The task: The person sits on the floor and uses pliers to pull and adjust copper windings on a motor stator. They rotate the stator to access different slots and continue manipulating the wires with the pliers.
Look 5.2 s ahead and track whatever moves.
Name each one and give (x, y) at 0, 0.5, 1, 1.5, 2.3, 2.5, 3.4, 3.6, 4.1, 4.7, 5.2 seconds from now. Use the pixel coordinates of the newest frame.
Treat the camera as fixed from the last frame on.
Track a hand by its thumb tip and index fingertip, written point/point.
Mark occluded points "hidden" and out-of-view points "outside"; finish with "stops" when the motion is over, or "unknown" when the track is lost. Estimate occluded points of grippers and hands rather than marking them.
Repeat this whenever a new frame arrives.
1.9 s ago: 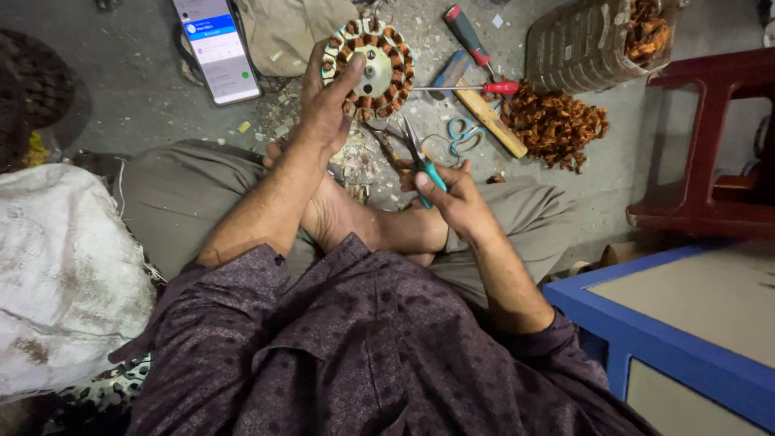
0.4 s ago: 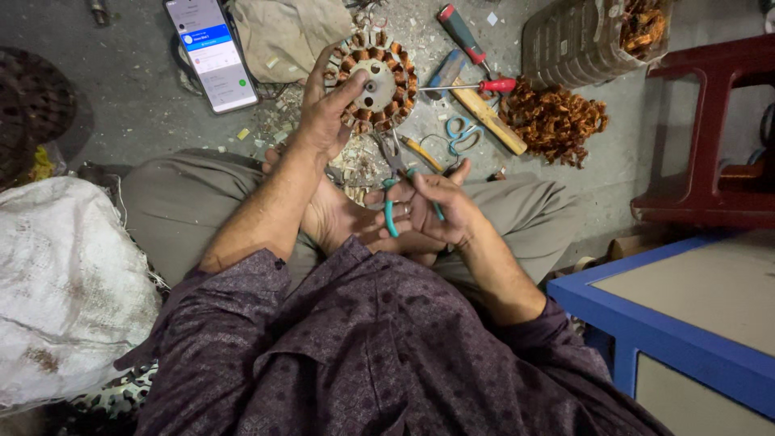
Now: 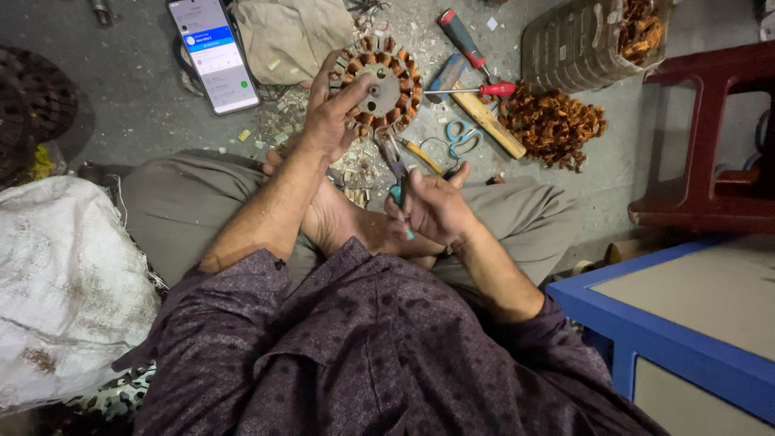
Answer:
motor stator with copper windings: (375, 87) (378, 76) (366, 78) (375, 90) (374, 89) (373, 87) (372, 74) (361, 74) (369, 81) (375, 92) (375, 88)
teal-handled needle-nose pliers: (400, 179) (388, 167) (420, 162) (421, 165) (407, 185) (404, 180) (380, 169) (408, 168) (422, 159) (409, 180) (401, 179)
left hand: (371, 73)/(345, 36) (377, 70)/(361, 26) (365, 53)/(347, 23) (383, 68)/(370, 35) (375, 78)/(356, 34) (374, 77)/(356, 34) (373, 77)/(345, 32) (363, 60)/(322, 29) (371, 60)/(351, 26) (376, 82)/(362, 38) (373, 78)/(360, 36)
right hand: (420, 168)/(408, 202) (392, 166)/(382, 192) (417, 178)/(405, 176) (412, 169)/(406, 186) (420, 195)/(400, 207) (425, 177)/(395, 201) (383, 182)/(372, 195) (405, 187)/(393, 185) (416, 167)/(407, 177) (424, 184)/(407, 208) (424, 181)/(393, 207)

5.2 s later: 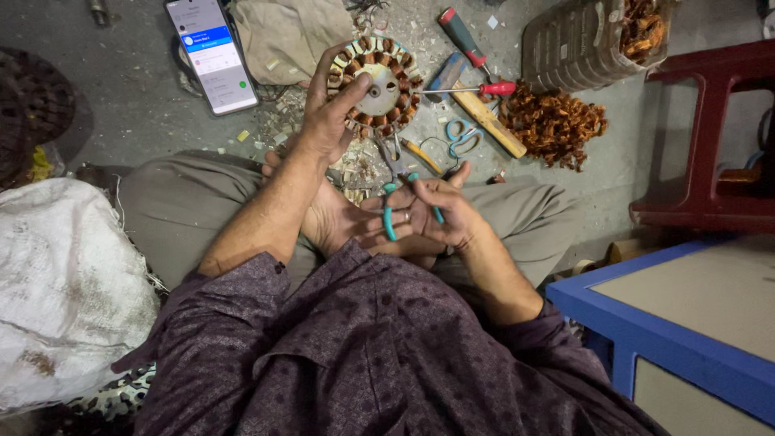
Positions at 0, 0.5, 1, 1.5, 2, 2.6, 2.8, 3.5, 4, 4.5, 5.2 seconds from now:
teal-handled needle-nose pliers: (401, 179) (403, 175) (412, 172) (424, 164) (412, 176) (405, 184) (401, 179) (396, 180) (419, 184) (417, 179) (434, 163)
left hand: (373, 78)/(359, 35) (381, 67)/(362, 33) (364, 62)/(333, 33) (366, 59)/(355, 36) (386, 78)/(371, 44) (372, 69)/(357, 34) (373, 70)/(359, 35) (375, 74)/(362, 42) (375, 87)/(349, 42) (383, 90)/(365, 44) (386, 84)/(375, 29)
right hand: (424, 181)/(393, 207) (394, 183)/(400, 202) (410, 189)/(395, 185) (422, 183)/(416, 191) (410, 174)/(402, 191) (424, 196)/(395, 205) (423, 176)/(394, 198) (401, 193)/(392, 203) (438, 174)/(417, 199) (414, 193)/(422, 203) (418, 174)/(435, 179)

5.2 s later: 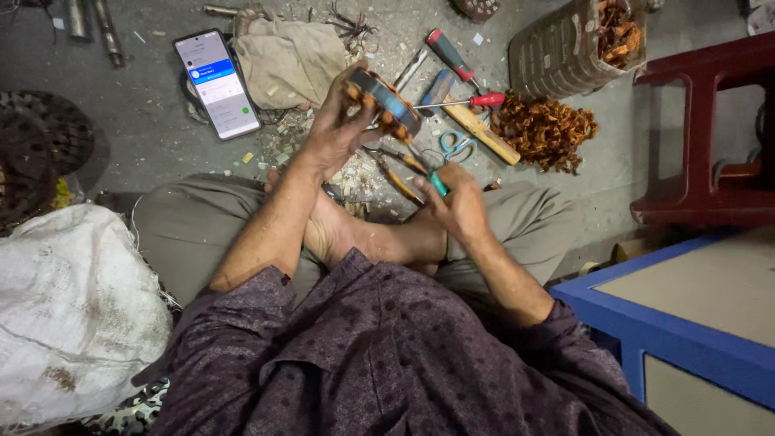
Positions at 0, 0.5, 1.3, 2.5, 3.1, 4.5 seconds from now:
motor stator with copper windings: (381, 104) (350, 102) (350, 102) (354, 113) (368, 124) (356, 100)
teal-handled needle-nose pliers: (430, 174) (409, 164) (402, 170) (380, 181) (422, 213) (400, 167)
left hand: (377, 102)/(365, 53) (302, 80)/(326, 43) (307, 78)/(335, 41) (354, 93)/(346, 74) (380, 129)/(363, 94) (354, 84)/(345, 71)
right hand: (415, 185)/(432, 189) (400, 178)/(412, 163) (399, 183)/(394, 191) (395, 174)/(384, 204) (418, 226)/(421, 220) (396, 179)/(402, 189)

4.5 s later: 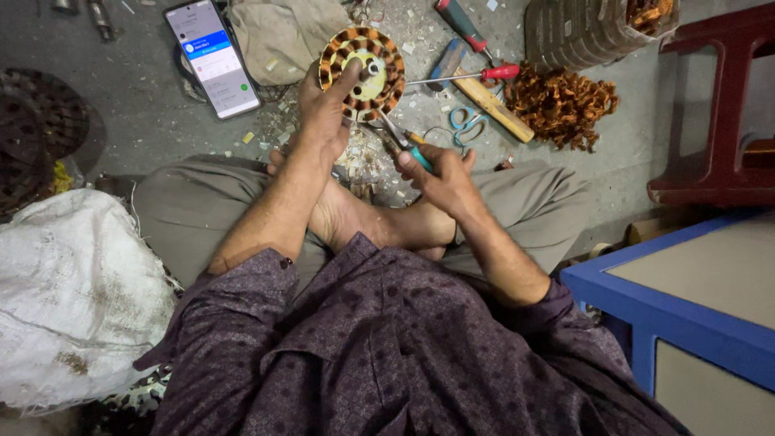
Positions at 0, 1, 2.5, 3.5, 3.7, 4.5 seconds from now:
teal-handled needle-nose pliers: (407, 145) (400, 152) (403, 151) (396, 162) (393, 157) (452, 173)
left hand: (358, 56)/(348, 42) (379, 77)/(355, 59) (348, 57)/(329, 49) (354, 67)/(335, 49) (358, 66)/(345, 46) (355, 56)/(339, 33)
right hand: (403, 159)/(409, 169) (390, 161)/(408, 165) (400, 165)/(406, 173) (412, 154)/(405, 183) (402, 157)/(393, 181) (462, 182)/(447, 197)

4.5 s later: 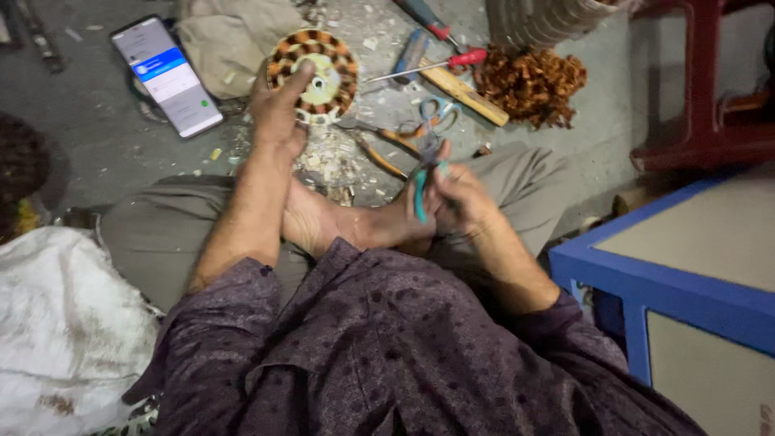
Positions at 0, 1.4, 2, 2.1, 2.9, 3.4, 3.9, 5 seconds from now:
motor stator with copper windings: (312, 76) (324, 78) (334, 80) (329, 79) (332, 86) (347, 102) (345, 101) (297, 70)
teal-handled needle-nose pliers: (429, 166) (385, 148) (375, 164) (381, 154) (375, 152) (375, 184) (408, 184) (372, 127)
left hand: (314, 58)/(297, 37) (322, 60)/(307, 43) (324, 73)/(295, 54) (322, 66)/(298, 45) (329, 69)/(298, 57) (337, 95)/(325, 57) (346, 93)/(320, 72) (285, 40)/(273, 29)
right hand: (440, 173)/(427, 191) (382, 154)/(382, 172) (384, 160)/(379, 189) (380, 155)/(378, 177) (386, 155)/(376, 175) (395, 168)/(400, 204) (421, 183)/(404, 200) (365, 139)/(372, 148)

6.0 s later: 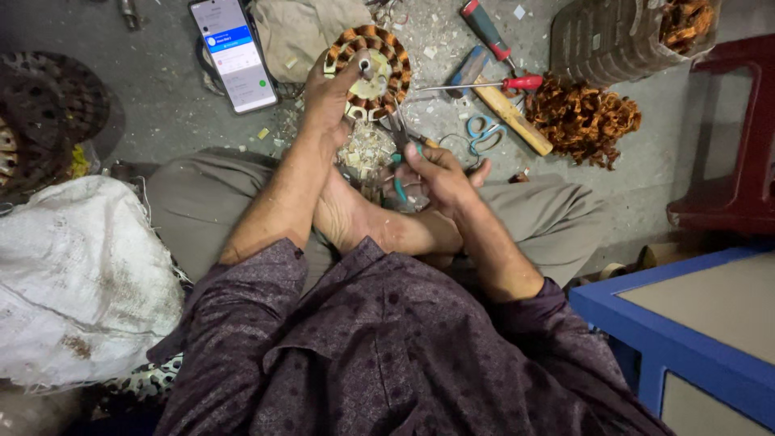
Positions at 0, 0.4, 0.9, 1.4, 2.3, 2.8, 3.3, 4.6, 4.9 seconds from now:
motor stator with copper windings: (367, 73) (380, 83) (379, 75) (360, 68) (356, 58) (358, 58) (357, 58) (351, 51) (348, 52)
teal-handled needle-nose pliers: (403, 150) (406, 165) (404, 156) (463, 140) (426, 125) (430, 126) (430, 126) (410, 130) (408, 128)
smartphone with lit screen: (234, 53) (234, 53) (234, 53) (234, 53) (234, 53) (233, 51) (190, 77) (146, 100) (146, 100)
left hand: (367, 50)/(354, 40) (382, 66)/(374, 42) (385, 59)/(362, 29) (367, 51)/(336, 36) (359, 31)/(342, 15) (361, 28)/(336, 20) (353, 17)/(343, 9) (346, 27)/(328, 19) (343, 28)/(304, 30)
right hand: (410, 143)/(398, 167) (421, 149)/(417, 187) (409, 159)/(403, 183) (468, 147)/(457, 170) (421, 110)/(430, 109) (173, 18)/outside (161, 37)/outside (410, 145)/(407, 138) (406, 143)/(410, 134)

